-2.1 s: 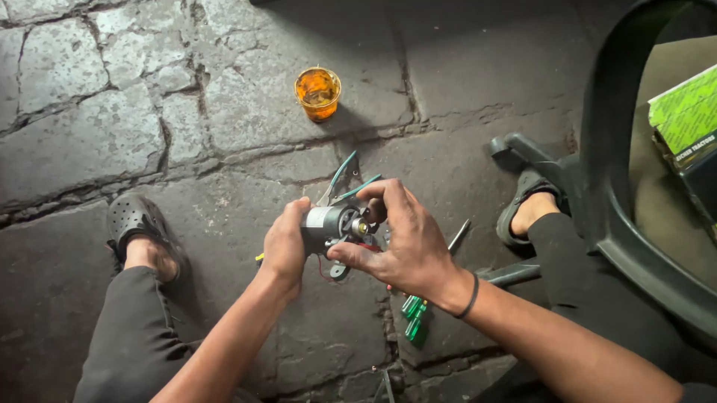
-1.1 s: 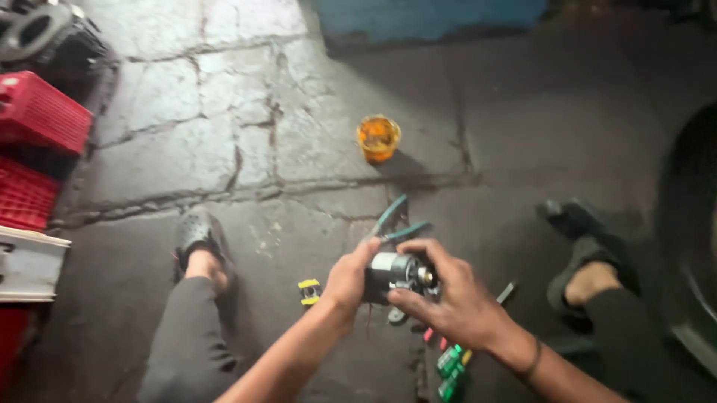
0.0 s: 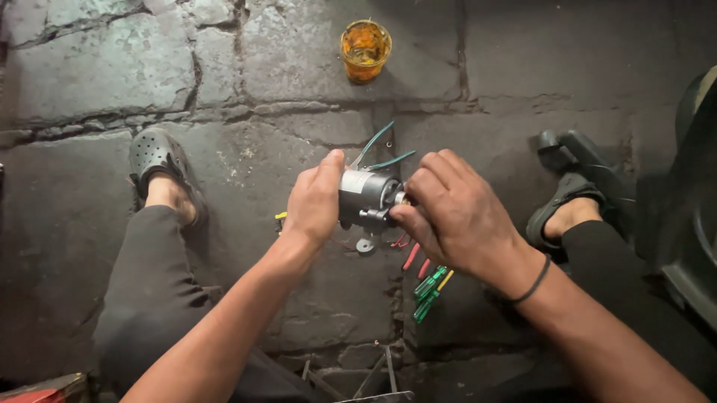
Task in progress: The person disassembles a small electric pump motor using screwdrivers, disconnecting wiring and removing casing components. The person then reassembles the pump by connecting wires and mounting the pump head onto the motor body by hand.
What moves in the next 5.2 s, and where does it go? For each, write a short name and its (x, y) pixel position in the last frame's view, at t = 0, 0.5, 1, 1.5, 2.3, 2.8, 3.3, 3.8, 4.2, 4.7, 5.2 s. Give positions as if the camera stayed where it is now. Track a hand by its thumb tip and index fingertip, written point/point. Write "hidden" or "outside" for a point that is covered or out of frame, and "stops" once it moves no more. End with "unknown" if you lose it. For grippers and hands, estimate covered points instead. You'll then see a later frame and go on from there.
black electric pump motor: (367, 199) (360, 201) (370, 190) (371, 193) (381, 217) (358, 212) (357, 217) (359, 216) (360, 211) (393, 179) (397, 187)
left hand: (334, 151)/(356, 180) (332, 156)/(347, 189) (326, 153)/(337, 165) (329, 161)/(339, 172) (343, 173)/(364, 190) (334, 158)/(361, 181) (334, 161)/(362, 188) (336, 159)/(361, 186) (331, 158)/(359, 180) (378, 180)/(371, 181) (399, 211)/(375, 191)
right hand: (392, 210)/(417, 199) (404, 206)/(401, 184) (415, 167)/(416, 218) (412, 166)/(410, 186) (408, 174)/(404, 184) (407, 221)/(386, 198) (411, 221)/(390, 206) (412, 223)/(391, 209) (416, 219)/(395, 197) (422, 182)/(441, 140) (428, 187)/(436, 153)

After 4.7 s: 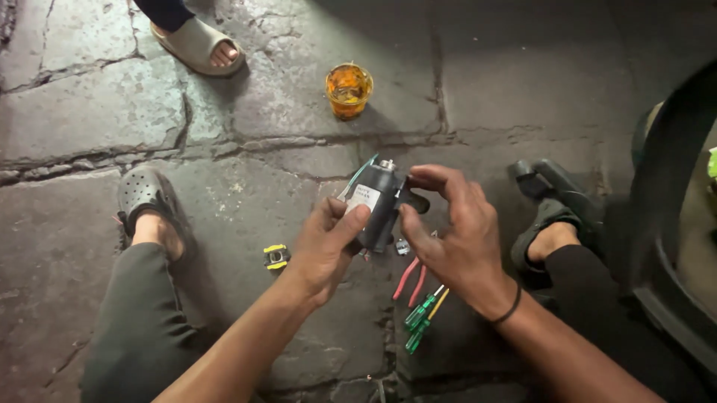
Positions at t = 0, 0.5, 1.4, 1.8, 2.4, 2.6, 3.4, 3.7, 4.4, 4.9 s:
black electric pump motor: (376, 205) (380, 212) (378, 224) (374, 235) (370, 231) (370, 237) (364, 244) (352, 240) (363, 263) (361, 255)
left hand: (362, 206)/(355, 207) (383, 235)/(359, 217) (394, 260)/(364, 203) (393, 271)/(360, 197) (384, 263)/(362, 196) (382, 265)/(360, 200) (354, 229)/(372, 210) (333, 219)/(381, 223) (338, 232)/(394, 243) (342, 219)/(386, 236)
right hand: (404, 207)/(419, 168) (409, 211)/(415, 180) (403, 222)/(411, 190) (397, 243)/(395, 217) (397, 236)/(405, 204) (395, 241)/(405, 212) (389, 236)/(401, 216) (494, 159)/(460, 174) (406, 225)/(404, 233) (408, 235)/(412, 241)

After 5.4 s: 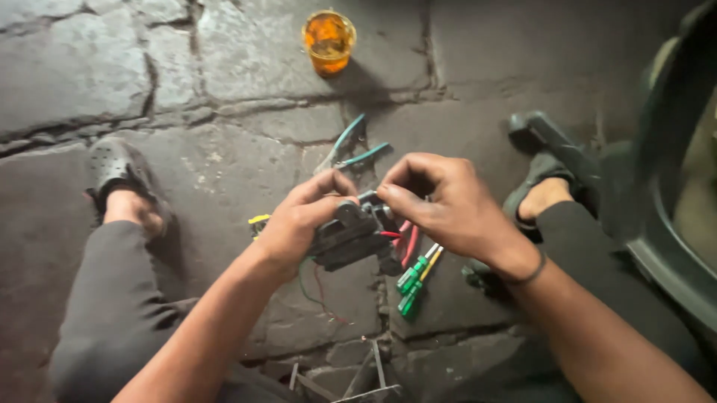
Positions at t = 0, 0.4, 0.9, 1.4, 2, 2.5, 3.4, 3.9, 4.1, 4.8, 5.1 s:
black electric pump motor: (352, 233) (348, 224) (320, 210) (296, 177) (274, 160) (280, 160) (277, 160) (276, 156) (274, 155) (276, 153) (281, 155)
yellow-shaft screwdriver with green handle: (429, 266) (429, 266) (431, 268) (434, 189) (309, 191) (304, 191) (319, 205) stops
left hand: (348, 202)/(353, 203) (332, 196)/(356, 195) (291, 157)/(331, 166) (260, 132)/(286, 144) (227, 124)/(263, 126) (234, 128)/(264, 130) (234, 125)/(263, 127) (231, 120)/(259, 124) (231, 119)/(261, 123) stops
right hand: (384, 190)/(386, 192) (400, 159)/(396, 173) (415, 277)/(421, 279) (432, 191)/(443, 185) (354, 236)/(334, 188) (351, 233)/(330, 187) (355, 223)/(356, 198) (353, 225)/(364, 200) (361, 222)/(365, 206) (350, 230)/(364, 198) (359, 217)/(362, 197)

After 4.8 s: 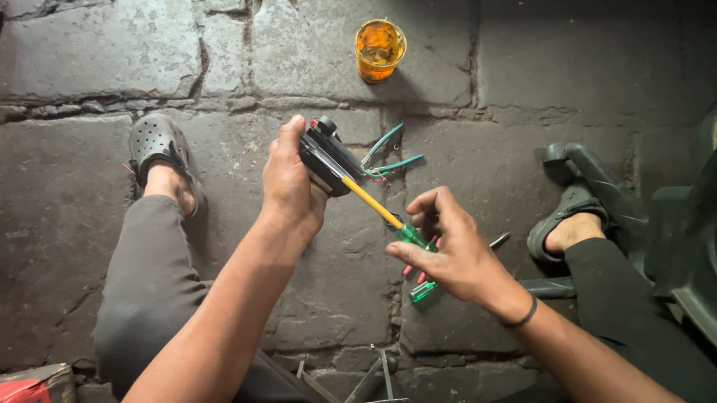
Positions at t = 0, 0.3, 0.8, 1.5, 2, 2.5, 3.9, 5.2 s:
black electric pump motor: (329, 158) (333, 160) (331, 160) (329, 159) (331, 161) (333, 160) (322, 172) (321, 160)
yellow-shaft screwdriver with green handle: (379, 208) (381, 211) (380, 210) (379, 204) (379, 210) (379, 209) (431, 177) (372, 217)
left hand: (295, 118)/(313, 126) (299, 119)/(315, 127) (301, 121)/(319, 128) (297, 119)/(318, 124) (301, 123)/(321, 126) (301, 126)/(323, 128) (285, 114)/(338, 118) (281, 122)/(309, 127)
right hand: (391, 241)/(408, 213) (402, 230)/(404, 211) (394, 239)/(407, 209) (410, 220)/(401, 211) (412, 223)/(408, 215) (402, 234)/(407, 222) (447, 228)/(454, 201) (396, 255)/(393, 234)

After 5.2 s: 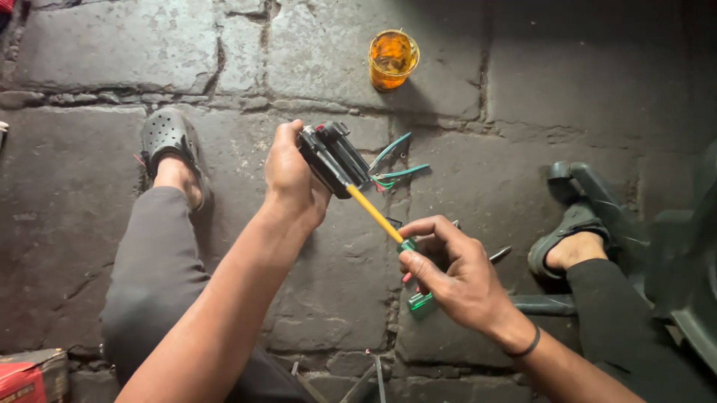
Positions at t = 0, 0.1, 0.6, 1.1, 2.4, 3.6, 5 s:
black electric pump motor: (333, 160) (335, 160) (337, 159) (338, 161) (346, 166) (354, 171) (362, 181)
yellow-shaft screwdriver with green handle: (381, 219) (383, 217) (387, 211) (386, 211) (383, 224) (389, 231) (398, 245)
left hand: (296, 121)/(323, 127) (298, 120)/(326, 127) (302, 121)/(333, 129) (303, 122)/(333, 128) (315, 126)/(338, 135) (327, 134)/(333, 139) (335, 145)/(346, 139)
right hand: (403, 258)/(401, 237) (406, 254)/(402, 233) (409, 250)/(409, 226) (409, 249)/(409, 225) (406, 252)/(396, 247) (395, 247)/(396, 251) (400, 231)/(390, 241)

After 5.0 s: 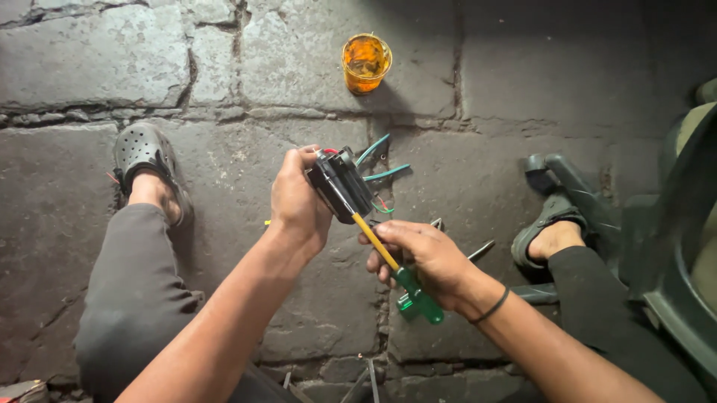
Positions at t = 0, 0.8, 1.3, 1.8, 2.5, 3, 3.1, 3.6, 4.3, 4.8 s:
black electric pump motor: (339, 186) (326, 187) (339, 202) (338, 203) (334, 209) (333, 210) (333, 209) (338, 211) (341, 215) (350, 221)
yellow-shaft screwdriver with green handle: (380, 247) (426, 264) (418, 220) (406, 233) (398, 238) (396, 240) (397, 241) (398, 239) (398, 246) (404, 255)
left hand: (310, 152)/(321, 145) (289, 143)/(326, 126) (313, 148)/(353, 130) (313, 148)/(333, 159) (305, 151)/(328, 145) (303, 152)/(330, 148) (305, 150)/(331, 148) (313, 156)/(336, 151) (320, 160)/(342, 152) (329, 168)/(347, 164)
right hand: (381, 233)/(371, 244) (423, 266)/(420, 257) (413, 223)/(417, 219) (404, 234)/(402, 233) (393, 237)/(392, 236) (394, 238)/(391, 238) (394, 238)/(390, 239) (391, 239)/(391, 235) (397, 227)/(384, 231) (392, 241)/(383, 233)

